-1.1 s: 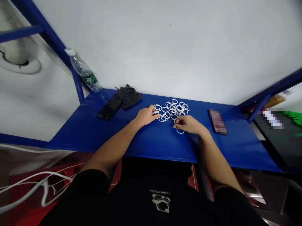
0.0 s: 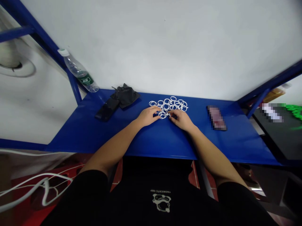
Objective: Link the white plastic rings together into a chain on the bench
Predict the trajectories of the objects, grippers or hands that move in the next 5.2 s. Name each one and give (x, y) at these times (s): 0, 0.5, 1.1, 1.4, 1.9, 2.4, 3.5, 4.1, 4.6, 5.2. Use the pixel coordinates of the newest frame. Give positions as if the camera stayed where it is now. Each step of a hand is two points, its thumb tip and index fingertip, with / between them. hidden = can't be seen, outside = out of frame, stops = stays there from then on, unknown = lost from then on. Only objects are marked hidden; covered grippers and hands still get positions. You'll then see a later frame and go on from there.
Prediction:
white plastic ring: hidden hidden (161, 115) (160, 117) (157, 124) (158, 124) (148, 129) stops
left hand: (160, 116)/(162, 110) (161, 114)/(164, 109) (160, 114)/(161, 113) (157, 115)/(159, 115) (158, 118)/(161, 121) (161, 124)/(163, 126) (162, 119)/(166, 112) (163, 116)/(162, 119) (164, 118)/(163, 120) (164, 118)/(154, 122)
right hand: (171, 117)/(167, 113) (168, 116)/(166, 115) (165, 122)/(160, 123) (164, 127)/(160, 127) (167, 120)/(163, 117) (167, 122)/(162, 117) (168, 119)/(164, 120) (169, 116)/(164, 112) (171, 116)/(167, 117) (170, 116)/(166, 112)

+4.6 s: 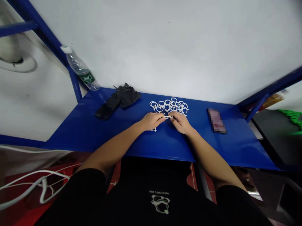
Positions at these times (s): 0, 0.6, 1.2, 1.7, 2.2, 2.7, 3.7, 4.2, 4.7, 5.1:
white plastic ring: (167, 117) (161, 116) (157, 126) (155, 130) stops
white plastic ring: hidden hidden (170, 115) (170, 115) (169, 115) (166, 121) (161, 126) stops
left hand: (164, 119)/(163, 121) (164, 119)/(154, 122) (165, 132)/(156, 127) (162, 117)/(161, 116) (159, 120)/(161, 116) (159, 116)/(159, 115) (160, 113)/(161, 113) (159, 112)/(162, 112) (155, 112)/(162, 110) (159, 112)/(162, 111)
right hand: (171, 117)/(167, 118) (170, 117)/(167, 113) (171, 115)/(168, 115) (172, 115)/(169, 114) (174, 118)/(169, 118) (169, 123)/(163, 119) (171, 119)/(166, 112) (173, 115)/(170, 108) (174, 111)/(174, 106) (174, 114)/(171, 112)

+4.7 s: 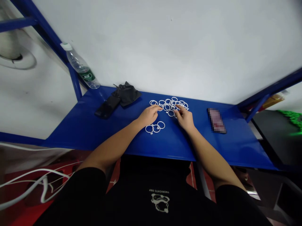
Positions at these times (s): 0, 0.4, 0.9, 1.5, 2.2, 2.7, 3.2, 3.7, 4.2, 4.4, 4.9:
white plastic ring: (171, 113) (170, 113) (170, 114) (170, 114) (171, 114) (165, 119) (162, 120) (161, 123) stops
left hand: (155, 111)/(163, 110) (160, 111)/(163, 111) (156, 111)/(163, 110) (157, 113)/(162, 114) (157, 113)/(163, 113) (160, 116)/(164, 116) (163, 122)/(166, 119) (164, 124)/(166, 122) (163, 118)/(167, 111) (163, 118)/(167, 117) (163, 113)/(159, 112)
right hand: (174, 110)/(174, 105) (174, 113)/(171, 112) (172, 116)/(169, 116) (173, 117)/(168, 116) (176, 116)/(173, 120) (168, 120)/(163, 119) (169, 121)/(165, 116) (170, 119)/(165, 115) (171, 118)/(168, 119) (170, 118)/(168, 119) (176, 115)/(176, 111)

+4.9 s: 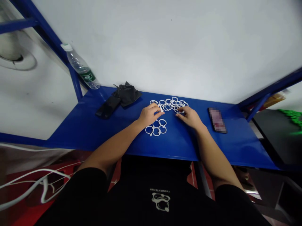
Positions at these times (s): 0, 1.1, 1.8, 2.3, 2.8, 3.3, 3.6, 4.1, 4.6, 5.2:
white plastic ring: (180, 112) (175, 115) (174, 117) (173, 117) (171, 116) (171, 117) (170, 117) (170, 117) (169, 123) (169, 122)
left hand: (164, 112)/(160, 112) (161, 109)/(162, 104) (160, 112)/(162, 111) (156, 113)/(161, 116) (159, 113)/(164, 113) (157, 112)/(165, 111) stops
right hand: (177, 114)/(176, 111) (174, 117)/(171, 117) (174, 119)/(171, 120) (175, 119)/(171, 121) (174, 118)/(169, 119) (169, 118)/(166, 115) (171, 116)/(168, 113) (171, 117)/(168, 117) (168, 122)/(165, 121) (179, 110)/(178, 110)

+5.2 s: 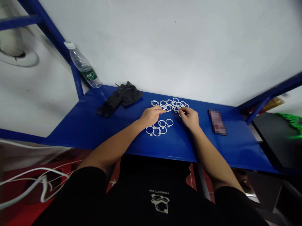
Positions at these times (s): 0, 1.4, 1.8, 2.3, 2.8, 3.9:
white plastic ring: hidden (178, 114) (179, 118) (176, 118) (170, 122) (163, 118)
left hand: (157, 112)/(166, 112) (163, 117)/(167, 118) (163, 116)/(166, 117) (162, 113)/(167, 112) (167, 118)/(170, 116) (162, 108)/(164, 105)
right hand: (180, 111)/(178, 111) (175, 117)/(172, 111) (183, 118)/(177, 115) (177, 116)/(175, 117) (171, 119)/(169, 120) (174, 114)/(172, 112)

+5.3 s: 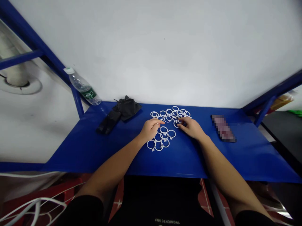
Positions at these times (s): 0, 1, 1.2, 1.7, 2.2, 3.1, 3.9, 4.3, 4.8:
white plastic ring: (177, 124) (182, 119) (182, 117) (177, 121) (172, 127) stops
white plastic ring: (155, 114) (155, 114) (154, 115) (154, 117) (153, 120) (153, 119) (157, 119) (157, 120) (161, 125)
left hand: (157, 124)/(164, 125) (156, 121)/(160, 119) (157, 123)/(159, 118) (154, 120)/(155, 118) (153, 120)/(155, 115) (152, 110)/(149, 114) (155, 117)/(158, 115) (155, 120)/(160, 120) (158, 125)/(163, 124)
right hand: (178, 125)/(177, 120) (184, 115)/(184, 116) (184, 116)/(182, 114) (184, 122)/(179, 122) (174, 128)/(171, 126) (187, 121)/(186, 119) (192, 112)/(193, 112) (192, 113)/(193, 113) (191, 115)/(191, 114)

